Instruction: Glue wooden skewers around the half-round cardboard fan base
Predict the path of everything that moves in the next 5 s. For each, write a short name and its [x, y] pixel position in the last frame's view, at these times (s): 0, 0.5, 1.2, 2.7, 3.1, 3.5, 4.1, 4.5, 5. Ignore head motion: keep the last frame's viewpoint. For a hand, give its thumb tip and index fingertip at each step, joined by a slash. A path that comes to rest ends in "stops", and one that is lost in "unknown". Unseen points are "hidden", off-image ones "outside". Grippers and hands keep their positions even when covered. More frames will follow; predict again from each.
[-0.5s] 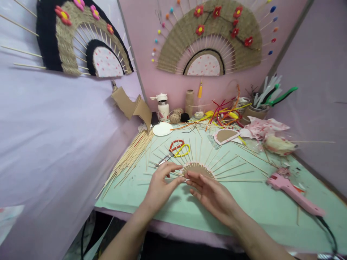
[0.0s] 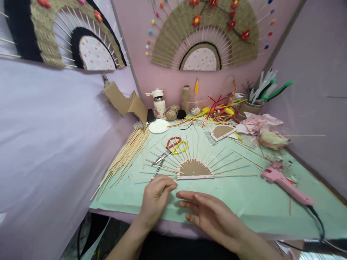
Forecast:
left hand: [172, 183]/[175, 187] [140, 235]/[145, 216] [165, 159]/[166, 161] [151, 151]/[156, 151] [152, 151]/[154, 153] stops
right hand: [194, 194]/[182, 194] [290, 190]/[278, 182] [280, 177]/[282, 174] [191, 173]/[179, 168] [193, 173]/[182, 166] [193, 174]/[181, 169] [190, 173]/[181, 172] stops

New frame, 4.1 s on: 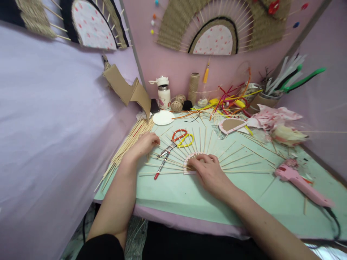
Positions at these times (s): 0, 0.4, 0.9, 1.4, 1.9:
right hand: [198, 167]/[188, 166] [196, 166]/[188, 165] [198, 167]/[188, 164] [201, 165]/[191, 158] [199, 167]/[189, 159]

